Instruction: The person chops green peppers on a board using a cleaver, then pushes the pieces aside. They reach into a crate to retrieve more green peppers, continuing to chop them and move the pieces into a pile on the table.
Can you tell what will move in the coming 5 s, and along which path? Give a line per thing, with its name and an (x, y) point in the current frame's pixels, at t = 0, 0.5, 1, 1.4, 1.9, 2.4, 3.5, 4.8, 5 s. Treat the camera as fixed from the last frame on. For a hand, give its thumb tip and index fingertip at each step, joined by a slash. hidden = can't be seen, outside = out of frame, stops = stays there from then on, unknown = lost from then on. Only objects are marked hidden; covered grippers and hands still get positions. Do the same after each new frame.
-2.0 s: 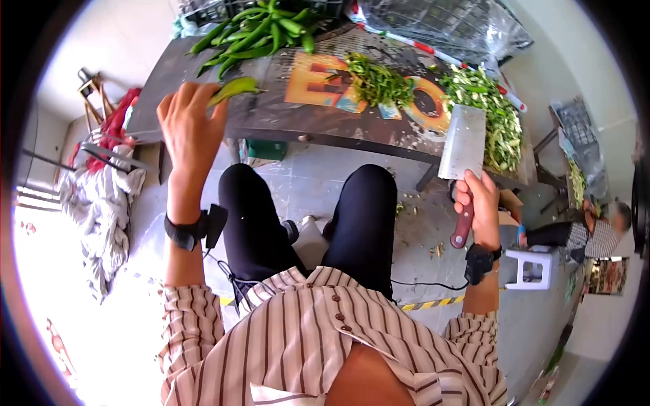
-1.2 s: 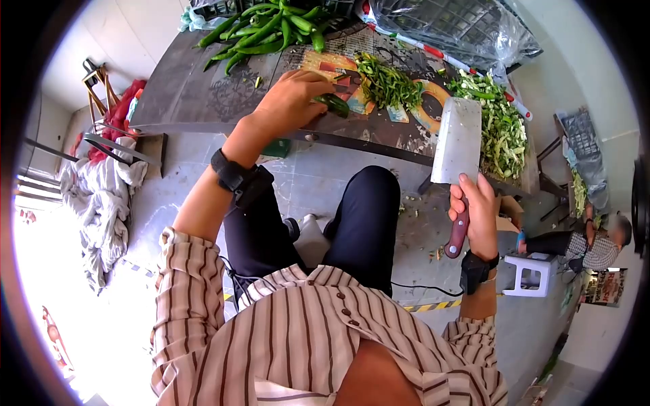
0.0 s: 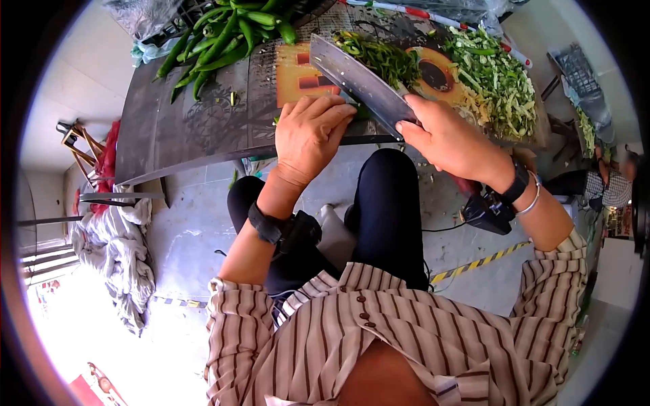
cleaver with reddish-brown handle: (366, 89) (360, 91) (351, 84) (351, 82) (318, 54) (356, 79) (333, 72) (309, 60) (352, 54)
left hand: (349, 119)/(350, 112) (350, 121)/(350, 116) (350, 118)/(349, 112) (347, 115)/(347, 107) (350, 113)/(346, 105) (348, 110)/(346, 103) (346, 110)/(344, 102) (346, 109)/(342, 103) (340, 107)/(341, 101)
right hand: (403, 126)/(410, 121) (400, 122)/(414, 122) (391, 116)/(403, 120) (393, 115)/(402, 118) (350, 83)/(348, 83) (391, 109)/(402, 114) (370, 101)/(378, 102) (350, 88)/(352, 91) (379, 83)/(381, 87)

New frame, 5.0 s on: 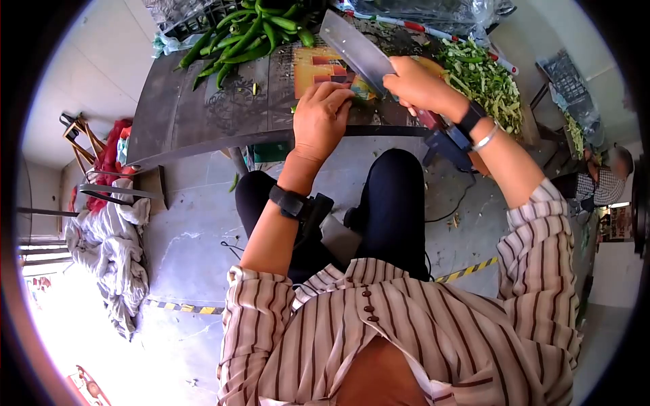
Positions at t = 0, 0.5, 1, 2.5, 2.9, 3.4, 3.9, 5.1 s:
cleaver with reddish-brown handle: (362, 56) (356, 78) (345, 71) (344, 59) (349, 75) (348, 77) (324, 61) (339, 72)
green pepper: (357, 100) (356, 101) (356, 105) (337, 95) (337, 94) (345, 96) (345, 96) (349, 102)
left hand: (350, 101)/(351, 95) (348, 103)/(351, 98) (347, 102)/(349, 99) (330, 104)/(328, 95) (329, 103)/(329, 95) (341, 100)/(341, 93) (341, 98)/(341, 94) (343, 102)/(340, 99)
right hand: (383, 80)/(385, 85) (387, 103)/(398, 107) (380, 99)/(388, 104) (379, 83)/(384, 86) (384, 97)/(395, 101) (385, 97)/(393, 99) (357, 84)/(369, 86) (376, 94)/(384, 100)

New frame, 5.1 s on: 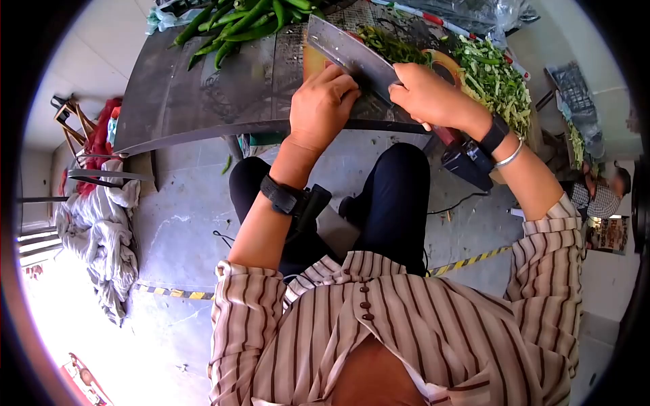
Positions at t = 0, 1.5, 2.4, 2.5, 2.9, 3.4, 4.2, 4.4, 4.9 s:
cleaver with reddish-brown handle: (355, 60) (352, 58) (371, 58) (372, 66) (369, 56) (344, 48) (325, 43) (327, 42) (348, 58)
right hand: (394, 89)/(401, 96) (389, 89)/(396, 93) (406, 88)/(414, 92) (409, 100)/(416, 103) (405, 89)/(411, 96) (380, 76)/(394, 80) (364, 71)/(367, 71) (363, 66)/(362, 68) (389, 83)/(393, 87)

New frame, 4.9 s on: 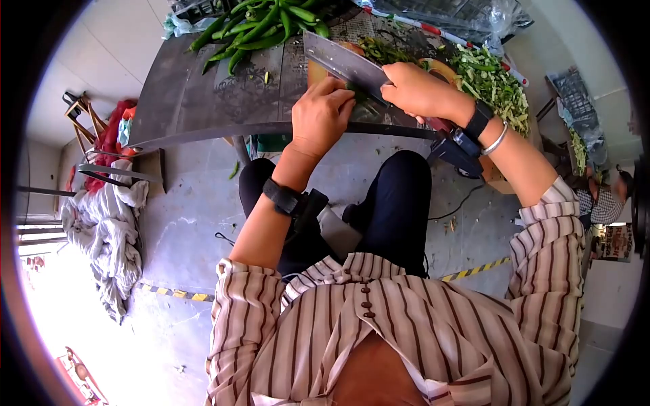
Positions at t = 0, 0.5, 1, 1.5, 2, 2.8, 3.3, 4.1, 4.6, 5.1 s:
cleaver with reddish-brown handle: (348, 66) (332, 52) (345, 54) (342, 67) (334, 58) (329, 57) (328, 55) (329, 72) (333, 84) (327, 79)
green pepper: (360, 99) (350, 87) (347, 90) (353, 98) (354, 96) (330, 94) (330, 94) (337, 79) (344, 90) (345, 90)
left hand: (350, 102)/(350, 95) (344, 95)/(343, 88) (346, 98)/(345, 93) (346, 100)/(346, 92) (347, 101)/(348, 94) (313, 95)/(307, 85) (297, 86)/(293, 81) (328, 107)/(333, 91) (331, 104)/(341, 88) (332, 101)/(342, 85)
right hand: (385, 89)/(390, 93) (363, 77)/(370, 80) (381, 79)/(390, 86) (381, 87)/(389, 91) (367, 84)/(369, 85) (362, 83)/(365, 88) (363, 82)/(364, 86) (363, 94)/(373, 96) (375, 105)/(371, 99) (374, 95)/(369, 94)

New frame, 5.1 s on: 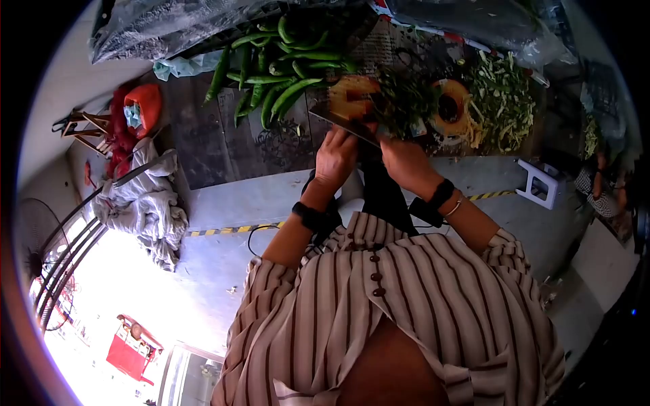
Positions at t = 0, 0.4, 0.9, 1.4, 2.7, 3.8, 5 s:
cleaver with reddish-brown handle: (348, 125) (332, 106) (348, 126) (344, 123) (319, 109) (348, 131) (328, 121)
right hand: (385, 149)/(381, 142) (370, 131)/(370, 128) (384, 145)/(385, 145) (384, 144)/(385, 141) (360, 131)/(360, 128) (386, 151)/(386, 146) (369, 141)/(371, 140)

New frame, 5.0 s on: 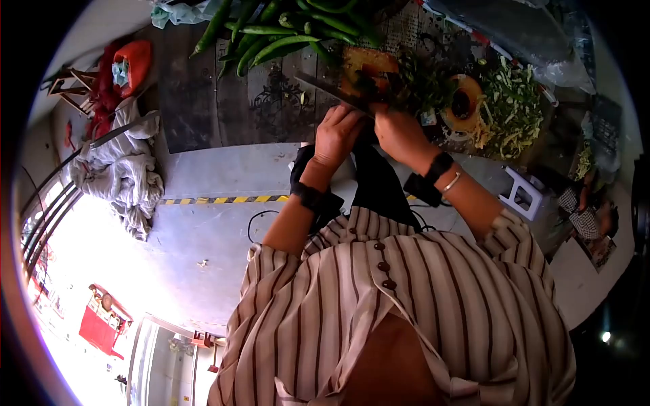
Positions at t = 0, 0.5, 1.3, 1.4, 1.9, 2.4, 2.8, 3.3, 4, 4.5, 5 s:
cleaver with reddish-brown handle: (336, 93) (336, 97) (335, 97) (329, 92) (357, 103) (351, 113) (332, 85) (335, 81) (340, 99) (343, 99) (360, 99)
right hand: (378, 122)/(379, 121) (379, 125)/(380, 122) (378, 123)/(378, 123) (371, 122)/(371, 121) (392, 132)/(395, 132) (391, 137)/(395, 138) (373, 117)/(373, 113) (376, 115)/(379, 114) (374, 130)/(382, 133) (374, 133)/(379, 131) (390, 131)/(395, 129)

